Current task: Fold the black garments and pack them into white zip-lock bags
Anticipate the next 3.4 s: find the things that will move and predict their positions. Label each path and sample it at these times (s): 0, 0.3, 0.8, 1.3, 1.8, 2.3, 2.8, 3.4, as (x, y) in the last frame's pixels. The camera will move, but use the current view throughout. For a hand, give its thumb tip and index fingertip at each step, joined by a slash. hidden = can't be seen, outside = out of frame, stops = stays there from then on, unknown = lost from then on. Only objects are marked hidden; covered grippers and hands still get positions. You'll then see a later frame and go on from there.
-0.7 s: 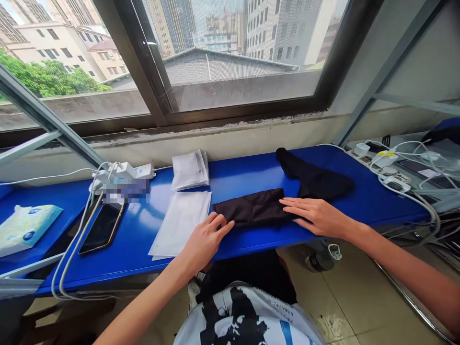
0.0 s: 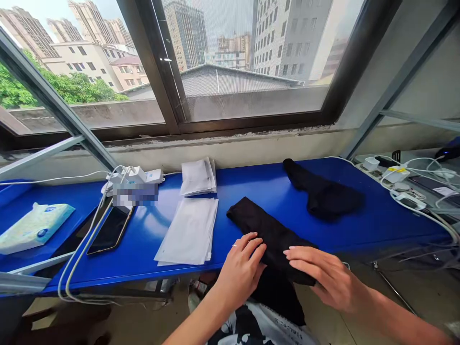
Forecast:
black fabric garment: (272, 238) (275, 234) (273, 243) (270, 255) (251, 236) (259, 241) (255, 207) (266, 222)
left hand: (262, 263)/(271, 249) (261, 250)/(263, 238) (248, 245)/(253, 231) (249, 243)/(249, 240) (248, 228)/(242, 210) (256, 226)/(250, 210) (241, 222)/(232, 216) (219, 230)/(218, 225)
right hand: (313, 273)/(290, 267) (257, 210)/(257, 211) (267, 221)/(255, 211) (265, 231)/(269, 225) (265, 226)/(262, 221) (257, 242)/(240, 212) (257, 197)/(254, 195) (268, 212)/(268, 208)

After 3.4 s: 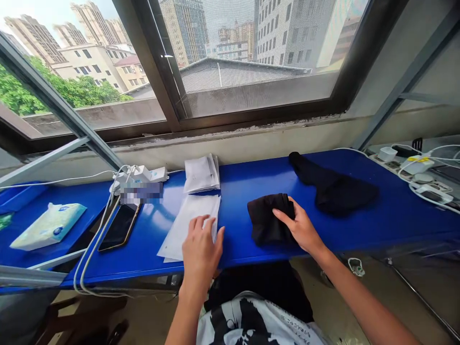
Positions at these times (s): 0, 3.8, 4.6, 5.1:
black fabric garment: (270, 218) (258, 238) (235, 220) (249, 209)
white zip-lock bag: (190, 224) (246, 236) (229, 220) (247, 210)
left hand: (222, 227)/(222, 222) (250, 252)/(245, 239) (231, 232)/(225, 219) (220, 214)/(214, 202)
right hand: (272, 208)/(273, 204) (260, 241)/(252, 228) (274, 215)/(262, 201) (287, 206)/(284, 202)

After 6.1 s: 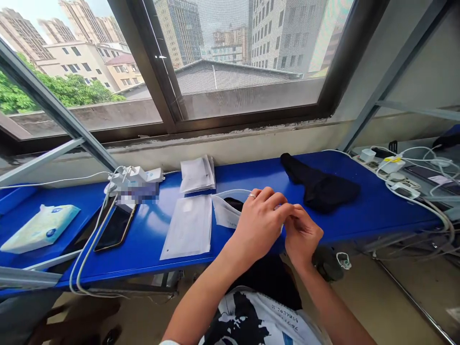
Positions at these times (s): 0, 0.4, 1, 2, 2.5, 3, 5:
black fabric garment: (234, 205) (229, 199) (247, 183) hidden hidden hidden hidden
black fabric garment: (322, 186) (322, 186) (322, 186) (322, 186) (322, 186) (322, 186) (247, 210)
white zip-lock bag: (241, 211) (243, 207) (245, 186) (207, 176) (197, 173) stops
left hand: (286, 212)/(294, 211) (267, 192)/(272, 198) (205, 208)/(209, 199) unknown
right hand: (280, 211)/(280, 215) (281, 196)/(278, 200) (279, 183)/(278, 189) (233, 231)/(229, 236) (219, 211)/(219, 209) unknown

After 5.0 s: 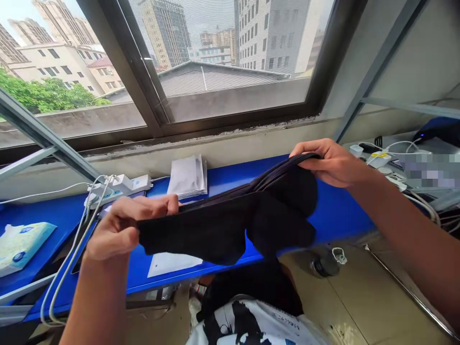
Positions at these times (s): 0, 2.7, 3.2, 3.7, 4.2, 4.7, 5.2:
black fabric garment: (241, 216) (245, 204) (245, 204) (245, 204) (250, 210) (254, 218) (254, 214)

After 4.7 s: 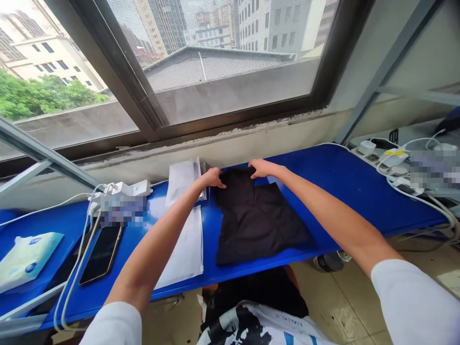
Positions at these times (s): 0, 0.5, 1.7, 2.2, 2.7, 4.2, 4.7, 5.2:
black fabric garment: (255, 218) (255, 219) (248, 204) (248, 204) (245, 207) (255, 255) (261, 258) (249, 268)
right hand: (253, 178)/(248, 170) (271, 196)/(262, 193) (281, 195)/(271, 194) (286, 218)/(280, 214) (256, 215)/(248, 197) (236, 233)/(242, 233) (252, 240)/(256, 237) (254, 263)/(247, 226)

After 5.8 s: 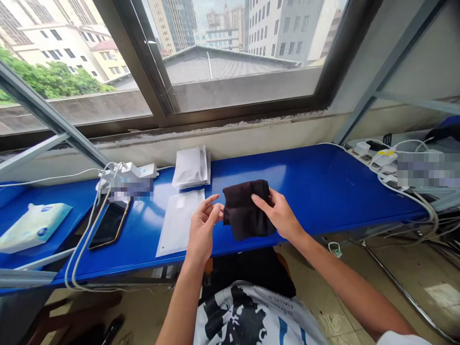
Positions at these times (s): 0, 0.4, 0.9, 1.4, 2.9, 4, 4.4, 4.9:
black fabric garment: (247, 209) (248, 215) (248, 215) (262, 210) (264, 223) (244, 218) (234, 217) (246, 200)
white zip-lock bag: (180, 222) (180, 222) (180, 222) (180, 222) (231, 219) (238, 218) (231, 217) (250, 204)
left hand: (225, 207)/(223, 198) (237, 216)/(230, 208) (238, 211)/(226, 195) (205, 217)/(203, 214) (223, 213)/(219, 197) (240, 231)/(232, 215) (236, 226)/(226, 216) (201, 210)/(186, 199)
right hand: (250, 197)/(248, 193) (252, 200)/(250, 202) (253, 202)/(254, 200) (271, 195)/(264, 193) (253, 222)/(247, 198) (249, 223)/(242, 201) (257, 199)/(252, 186) (276, 193)/(269, 192)

